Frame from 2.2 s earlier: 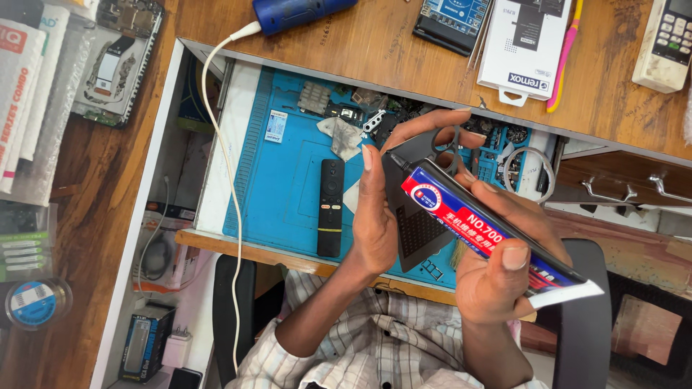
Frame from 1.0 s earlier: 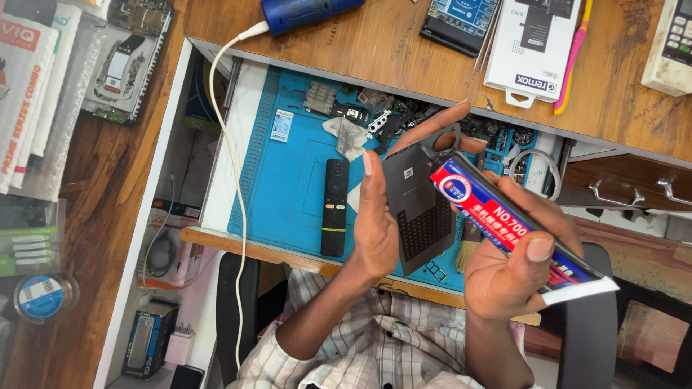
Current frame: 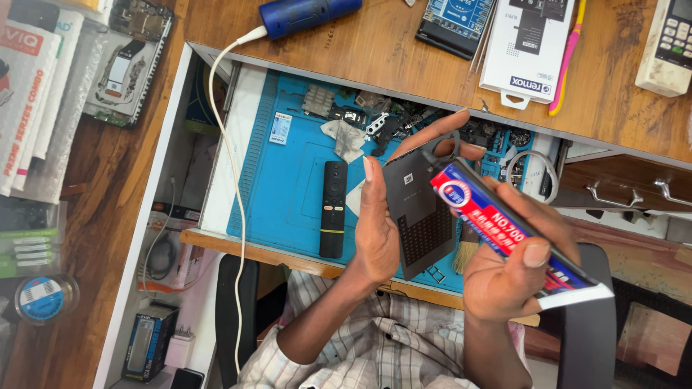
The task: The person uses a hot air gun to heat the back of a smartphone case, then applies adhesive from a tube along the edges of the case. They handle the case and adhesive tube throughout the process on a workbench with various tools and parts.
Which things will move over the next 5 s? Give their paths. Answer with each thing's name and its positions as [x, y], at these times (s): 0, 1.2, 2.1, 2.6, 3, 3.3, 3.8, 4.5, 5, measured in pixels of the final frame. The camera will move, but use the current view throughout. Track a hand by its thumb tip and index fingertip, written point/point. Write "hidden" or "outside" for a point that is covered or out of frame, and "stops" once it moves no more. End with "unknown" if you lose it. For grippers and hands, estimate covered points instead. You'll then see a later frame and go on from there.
dark gray phone back cover: [423, 205] [427, 208] [431, 211] [433, 211] [416, 198] [435, 179] [460, 203] [430, 182] [428, 182]
red and blue glue tube: [510, 233] [527, 231] [545, 228] [543, 231] [579, 190] [541, 165] [606, 179] [471, 252] [464, 256]
left hand: [354, 163]/[453, 128] [357, 166]/[457, 122] [361, 165]/[456, 134] [362, 168]/[462, 125] [330, 173]/[413, 99] [366, 237]/[361, 108] [400, 148]/[479, 157] [404, 139]/[453, 157] [401, 137]/[452, 160]
right hand: [544, 244]/[512, 201] [565, 243]/[530, 200] [579, 245]/[549, 200] [580, 245]/[549, 199] [630, 223]/[567, 179] [569, 187]/[528, 140] [680, 195]/[614, 155] [487, 265]/[470, 218] [490, 269]/[465, 223]

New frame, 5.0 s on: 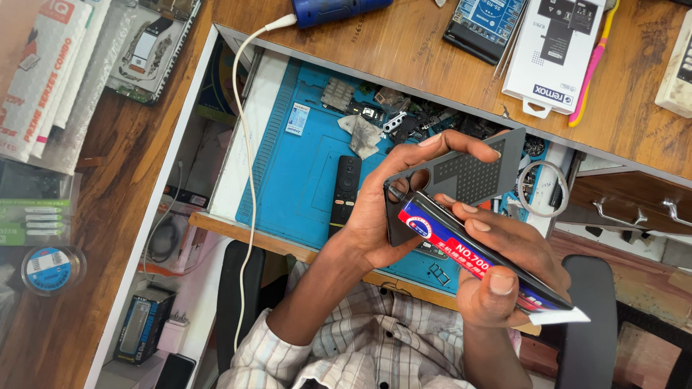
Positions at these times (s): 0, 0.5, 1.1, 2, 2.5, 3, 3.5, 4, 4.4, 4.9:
red and blue glue tube: [482, 259] [487, 259] [488, 261] [493, 261] [494, 260] [501, 251] [509, 247] stops
left hand: [428, 137]/[477, 163] [431, 140]/[478, 161] [431, 140]/[484, 160] [430, 136]/[492, 142] [427, 136]/[490, 140] [412, 124]/[491, 134] [416, 123]/[495, 133] [417, 125]/[492, 133] [417, 125]/[494, 132] [417, 125]/[495, 127]
right hand: [509, 274]/[484, 228] [514, 275]/[490, 227] [515, 277]/[494, 229] [527, 273]/[499, 228] [532, 268]/[501, 227] [538, 258]/[507, 224] [545, 258]/[511, 221] [545, 260]/[507, 222] [552, 257]/[515, 221] [551, 257]/[518, 223]

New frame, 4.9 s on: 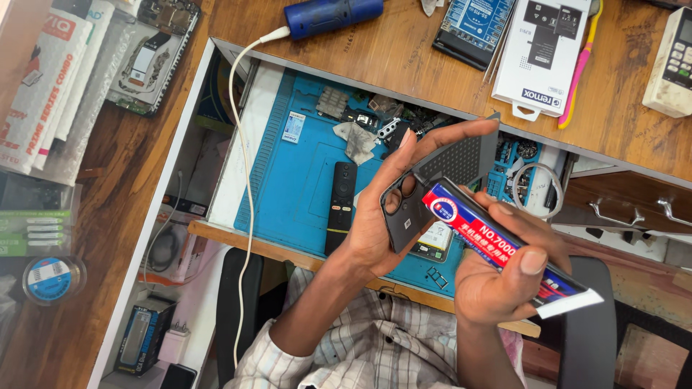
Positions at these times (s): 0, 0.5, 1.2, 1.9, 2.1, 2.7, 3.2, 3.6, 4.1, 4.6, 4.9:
red and blue glue tube: [502, 247] [505, 242] [508, 233] [506, 235] [498, 242] [511, 233] [517, 225] [522, 223] [518, 228] [516, 231] [523, 225]
left hand: [406, 127]/[482, 127] [412, 130]/[482, 127] [406, 129]/[477, 123] [405, 129]/[476, 114] [402, 130]/[474, 113] [410, 137]/[471, 110] [410, 138]/[456, 106] [410, 140]/[461, 110] stops
right hand: [540, 252]/[509, 220] [545, 248]/[515, 217] [544, 238]/[515, 210] [542, 242]/[514, 215] [537, 246]/[508, 215] [548, 235]/[520, 209] [550, 226]/[530, 204] [555, 227]/[532, 204] [550, 231]/[532, 204] [550, 232]/[528, 206] [555, 226]/[535, 205]

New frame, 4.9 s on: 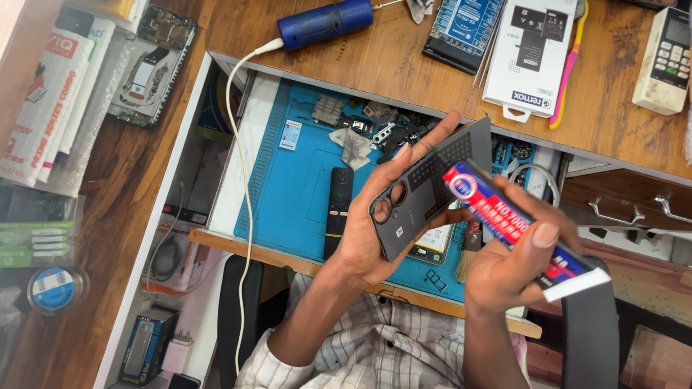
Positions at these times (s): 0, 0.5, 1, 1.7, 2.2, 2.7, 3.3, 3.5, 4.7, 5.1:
red and blue glue tube: [515, 227] [517, 227] [525, 223] [532, 221] [542, 216] [538, 219] [545, 214] [547, 213] [547, 203] [545, 203]
left hand: [400, 147]/[454, 119] [402, 149]/[454, 119] [403, 150]/[458, 121] [404, 151]/[460, 125] [406, 154]/[461, 125] [407, 155]/[464, 127] [403, 156]/[459, 126] [402, 154]/[460, 126] [397, 161]/[455, 128] [389, 166]/[452, 128]
right hand: [545, 227]/[526, 206] [547, 227]/[525, 206] [557, 222]/[535, 203] [565, 217]/[540, 199] [571, 214]/[540, 198] [569, 220]/[545, 198] [573, 213]/[550, 192] [575, 210]/[547, 192] [583, 194]/[552, 181] [579, 196]/[557, 182]

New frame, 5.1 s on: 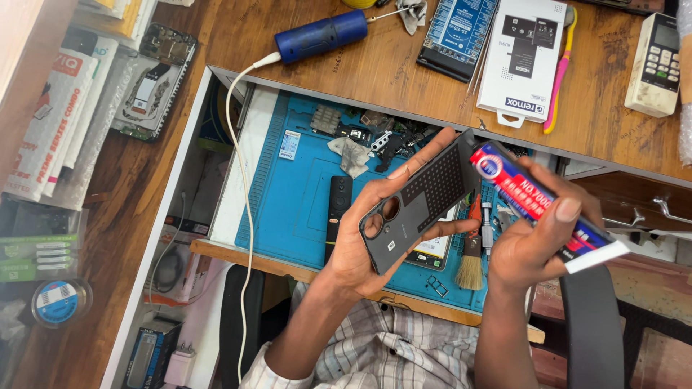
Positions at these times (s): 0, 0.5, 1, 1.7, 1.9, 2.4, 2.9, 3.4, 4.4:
dark gray phone back cover: [418, 201] [419, 202] [413, 211] [410, 231] [409, 234] [408, 234] [409, 235] [417, 218] [419, 224]
red and blue glue tube: [538, 204] [540, 203] [571, 209] [520, 228] [517, 226] [512, 228] [518, 234] [519, 242] [507, 265]
left hand: [385, 170]/[445, 133] [387, 172]/[445, 134] [385, 215]/[428, 123] [380, 169]/[443, 135] [389, 172]/[450, 142] [389, 171]/[452, 140] [391, 179]/[448, 142] [387, 199]/[427, 142] [394, 215]/[430, 155]
right hand: [571, 197]/[550, 184] [567, 201]/[543, 184] [631, 220]/[579, 192] [570, 242]/[527, 209] [562, 240]/[520, 210] [552, 238]/[519, 208] [560, 247]/[523, 214] [571, 264]/[526, 221] [558, 287]/[522, 235]

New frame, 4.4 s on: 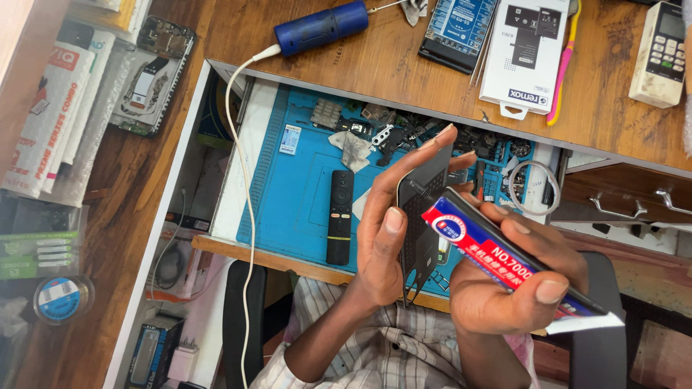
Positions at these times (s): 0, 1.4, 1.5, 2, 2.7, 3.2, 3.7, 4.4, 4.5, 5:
red and blue glue tube: [510, 261] [511, 264] [517, 257] [513, 254] [525, 247] [525, 247] [521, 252] [527, 239] [523, 249] [531, 238]
left hand: [394, 213]/[430, 151] [400, 213]/[424, 137] [403, 214]/[424, 139] [397, 214]/[420, 140] [404, 217]/[421, 142] [404, 221]/[421, 143] [402, 222]/[420, 145] [396, 226]/[414, 148] stops
right hand: [562, 284]/[525, 231] [570, 284]/[525, 233] [571, 281]/[528, 229] [569, 272]/[522, 226] [585, 268]/[533, 225] [581, 268]/[533, 222] [578, 268]/[532, 223] [580, 253]/[532, 220] [578, 263]/[533, 220] [589, 250]/[537, 214]

